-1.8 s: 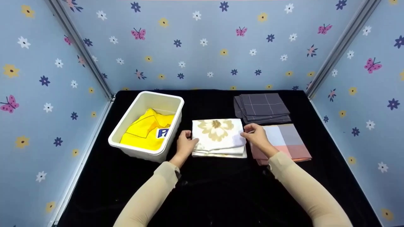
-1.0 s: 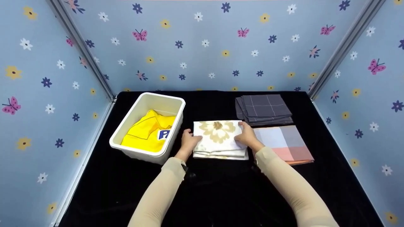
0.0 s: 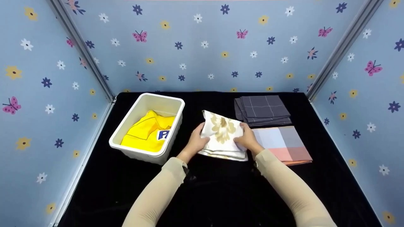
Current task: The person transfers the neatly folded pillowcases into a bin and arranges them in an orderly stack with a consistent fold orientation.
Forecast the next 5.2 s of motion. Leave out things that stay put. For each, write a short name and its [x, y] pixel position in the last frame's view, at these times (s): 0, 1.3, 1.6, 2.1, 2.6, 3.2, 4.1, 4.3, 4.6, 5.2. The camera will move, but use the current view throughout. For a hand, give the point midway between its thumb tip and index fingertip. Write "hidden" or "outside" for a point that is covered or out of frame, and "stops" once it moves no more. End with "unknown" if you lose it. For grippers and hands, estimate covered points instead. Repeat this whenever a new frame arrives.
white pillowcase with beige flower print: [223, 136] [220, 138] [220, 137] [222, 132] [222, 130] [221, 133] [216, 136] [216, 135] [213, 136] [208, 126]
left hand: [202, 127] [209, 123] [204, 123] [198, 125] [197, 124] [201, 122] [211, 126] [211, 125] [210, 124] [206, 109]
right hand: [234, 129] [227, 133] [230, 134] [235, 129] [235, 125] [233, 123] [221, 121] [220, 121] [220, 112] [228, 104]

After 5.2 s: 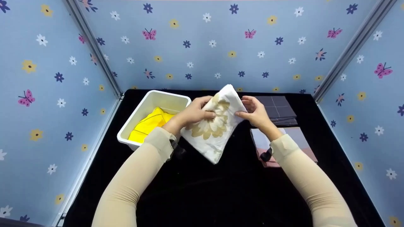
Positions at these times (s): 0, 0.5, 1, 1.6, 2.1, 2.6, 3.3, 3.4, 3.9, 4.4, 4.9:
white pillowcase with beige flower print: [214, 124] [214, 116] [211, 112] [201, 108] [197, 114] [194, 113] [180, 116] [178, 115] [166, 114] [155, 115] [151, 117]
left hand: [213, 107] [210, 98] [205, 93] [190, 91] [181, 95] [175, 102] [161, 103] [158, 103] [148, 101] [140, 99] [135, 100]
right hand: [235, 103] [226, 111] unknown

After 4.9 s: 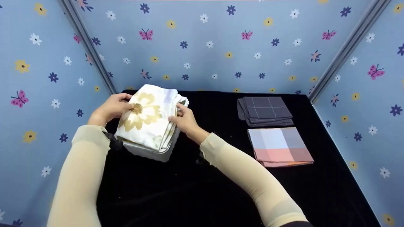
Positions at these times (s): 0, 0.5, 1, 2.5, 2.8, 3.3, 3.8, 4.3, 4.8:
white pillowcase with beige flower print: [150, 117] [149, 118] [151, 117] [155, 126] stops
left hand: [132, 101] [133, 105] [134, 104] [164, 101] [174, 101] [187, 102] [194, 103] [200, 105] [205, 110]
right hand: [167, 107] [168, 111] [165, 113] [196, 109] [204, 108] [213, 109] [220, 109] [226, 109] [235, 112]

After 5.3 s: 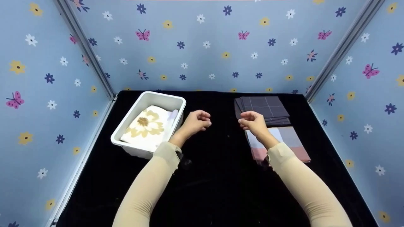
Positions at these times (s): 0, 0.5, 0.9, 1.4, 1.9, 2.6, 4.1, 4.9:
left hand: [206, 118] [209, 127] [216, 133] [222, 135] [229, 135] [237, 136] [249, 144] [249, 146]
right hand: [235, 116] [237, 120] [243, 122] [252, 124] [262, 125] [275, 127] [290, 136] [290, 136]

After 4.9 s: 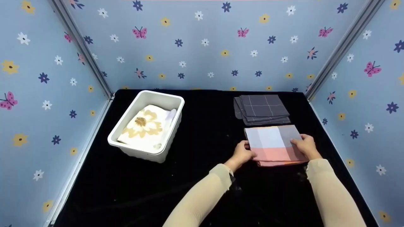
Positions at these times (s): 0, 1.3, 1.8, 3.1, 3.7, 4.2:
pink, blue and grey checked pillowcase: [276, 145] [272, 139] [268, 137] [258, 130] [251, 127] [242, 130]
left hand: [248, 146] [244, 142] [235, 130] [225, 127] [219, 129] [223, 123]
right hand: [290, 135] [285, 124] [282, 120] [274, 114] [265, 109] [254, 111]

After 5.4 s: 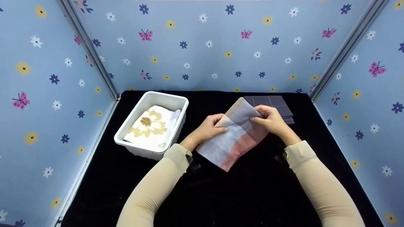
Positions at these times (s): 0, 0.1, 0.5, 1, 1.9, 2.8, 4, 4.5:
pink, blue and grey checked pillowcase: [234, 133] [234, 134] [231, 130] [228, 122] [221, 123] [220, 126] [205, 122] [199, 121]
left hand: [224, 123] [224, 122] [222, 116] [219, 108] [205, 109] [201, 117] [184, 114] [176, 112]
right hand: [246, 114] [246, 114] [246, 113] [239, 117] [232, 122] [233, 119] [218, 111] [212, 111]

